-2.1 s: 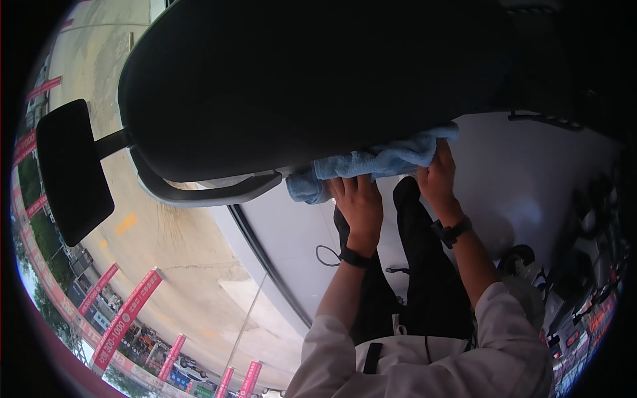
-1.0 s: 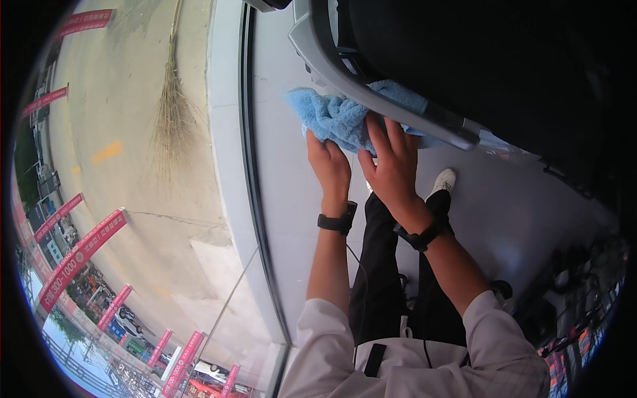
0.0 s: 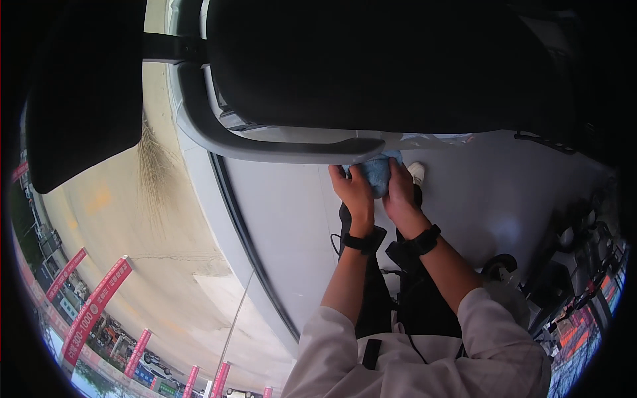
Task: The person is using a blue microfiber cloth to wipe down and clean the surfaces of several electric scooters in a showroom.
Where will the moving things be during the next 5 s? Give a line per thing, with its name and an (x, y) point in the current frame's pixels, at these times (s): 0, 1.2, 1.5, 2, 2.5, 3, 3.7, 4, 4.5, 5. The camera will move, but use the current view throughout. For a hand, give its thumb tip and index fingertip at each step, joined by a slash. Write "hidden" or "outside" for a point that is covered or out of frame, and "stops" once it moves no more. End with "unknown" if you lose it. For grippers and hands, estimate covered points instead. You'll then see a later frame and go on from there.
blue microfiber cloth: (375, 173) (563, 161) (522, 51) (450, 33) (468, 104) (517, 213) (375, 346) (270, 359) (123, 263) (63, 136)
left hand: (353, 161)/(349, 153) (566, 184)/(580, 178) (546, 112)/(533, 75) (438, 64)/(401, 4) (462, 135)/(465, 103) (508, 227)/(519, 195) (346, 381)/(314, 331) (267, 367)/(243, 336) (119, 270)/(110, 255) (59, 122)/(59, 107)
right hand: (397, 157)/(388, 153) (573, 190)/(573, 178) (530, 100)/(541, 78) (453, 61)/(470, 16) (483, 129)/(480, 116) (529, 212)/(516, 194) (384, 331)/(358, 313) (274, 366)/(242, 344) (111, 257)/(114, 226) (62, 135)/(77, 112)

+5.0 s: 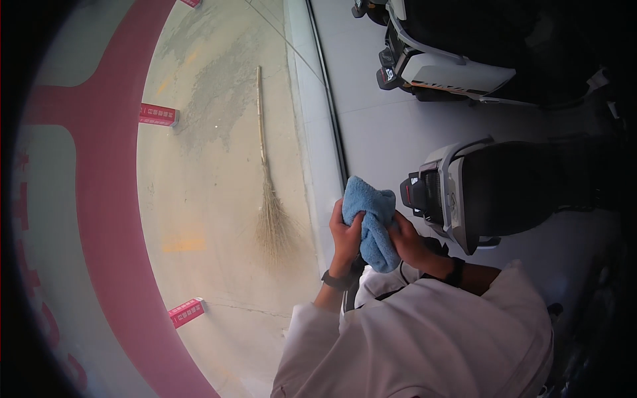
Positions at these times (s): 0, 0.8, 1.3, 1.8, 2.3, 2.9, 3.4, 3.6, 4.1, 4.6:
blue microfiber cloth: (372, 222) (353, 65) (449, 56) (475, 45) (473, 27) (455, 22) (440, 36) (438, 38) (475, 49) (491, 45)
left hand: (363, 210)/(353, 196) (342, 60)/(340, 50) (431, 49)/(431, 35) (459, 36)/(467, 26) (471, 31)/(480, 21) (425, 13)/(425, 4) (443, 50)/(432, 32) (441, 53)/(433, 36) (486, 71)/(485, 53) (494, 62)/(490, 46)
right hand: (385, 224)/(381, 209) (365, 64)/(373, 59) (468, 64)/(474, 63) (497, 63)/(502, 56) (471, 32)/(465, 24) (462, 21)/(460, 20) (449, 52)/(452, 35) (450, 56)/(448, 41) (497, 66)/(492, 55) (495, 54)/(494, 41)

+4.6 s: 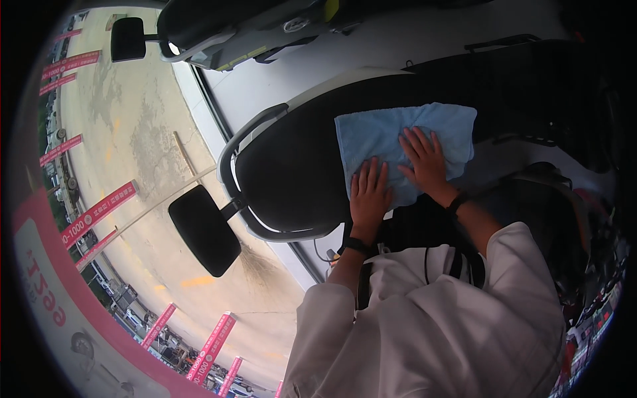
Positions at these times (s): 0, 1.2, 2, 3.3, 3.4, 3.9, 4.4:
blue microfiber cloth: (396, 147) (347, 164) (400, 156) (337, 191) (341, 178) (420, 137) (323, 192)
left hand: (392, 189)/(389, 163) (314, 155)/(312, 144) (393, 178)/(394, 165) (330, 204)/(318, 191) (327, 185)/(315, 170) (416, 150)/(419, 131) (319, 203)/(306, 188)
right hand: (400, 164)/(403, 136) (333, 127)/(329, 117) (407, 156)/(409, 148) (329, 177)/(328, 170) (327, 155)/(324, 144) (437, 130)/(441, 115) (318, 177)/(309, 164)

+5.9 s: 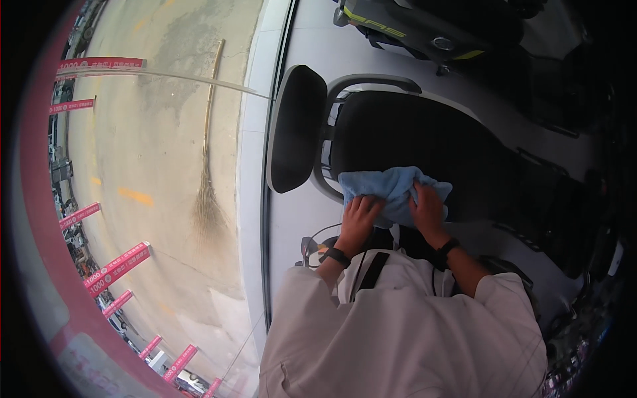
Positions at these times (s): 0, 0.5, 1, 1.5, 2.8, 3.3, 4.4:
blue microfiber cloth: (393, 193) (391, 176) (405, 196) (473, 201) (278, 161) (291, 126) (302, 112)
left hand: (374, 212)/(384, 200) (374, 181)/(379, 170) (393, 209)/(400, 203) (462, 213)/(471, 206) (226, 193)/(231, 174) (283, 166)/(283, 143) (293, 144)/(296, 117)
right hand: (411, 196)/(414, 180) (417, 169)/(418, 153) (424, 201)/(423, 187) (491, 202)/(494, 191) (335, 165)/(352, 133) (285, 159)/(318, 125) (307, 137)/(326, 118)

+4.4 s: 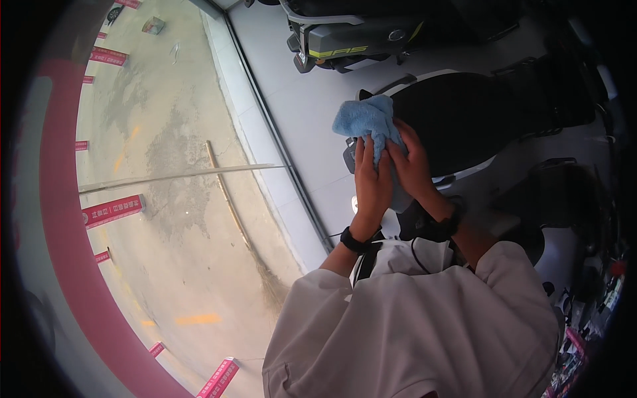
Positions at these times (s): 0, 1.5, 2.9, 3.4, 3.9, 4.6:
blue microfiber cloth: (372, 127) (373, 160) (313, 35) (360, 2) outside (327, 8)
left hand: (381, 153)/(367, 135) (377, 180)/(377, 174) (296, 41)/(303, 33) (329, 13)/outside (334, 10)/outside (327, 18)/(326, 14)
right hand: (389, 142)/(391, 123) (388, 175)/(382, 148) (327, 37)/(332, 36) (392, 7)/(400, 7) (355, 4)/outside (332, 4)/(336, 6)

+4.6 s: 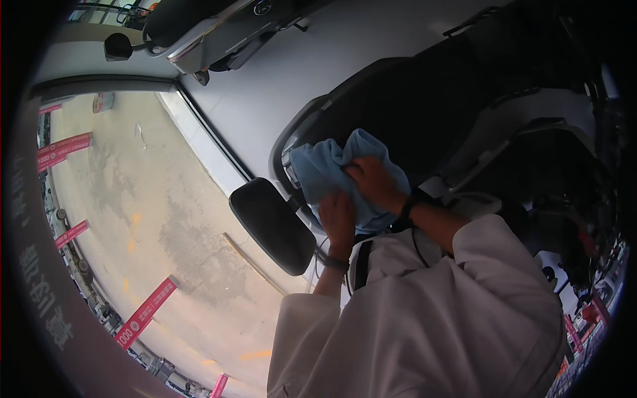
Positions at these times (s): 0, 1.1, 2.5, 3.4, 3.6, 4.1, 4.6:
blue microfiber cloth: (342, 177) (437, 112) (445, 95) (356, 153) (360, 151) (382, 170) (381, 175)
left hand: (349, 200)/(345, 193) (448, 136)/(444, 120) (439, 88)/(431, 73) (346, 171)/(336, 161) (350, 165)/(341, 157) (380, 214)/(380, 208) (400, 197)/(389, 179)
right hand: (350, 173)/(353, 165) (461, 106)/(459, 96) (458, 72)/(457, 67) (352, 135)/(343, 124) (369, 140)/(358, 130) (423, 172)/(412, 162) (419, 174)/(415, 171)

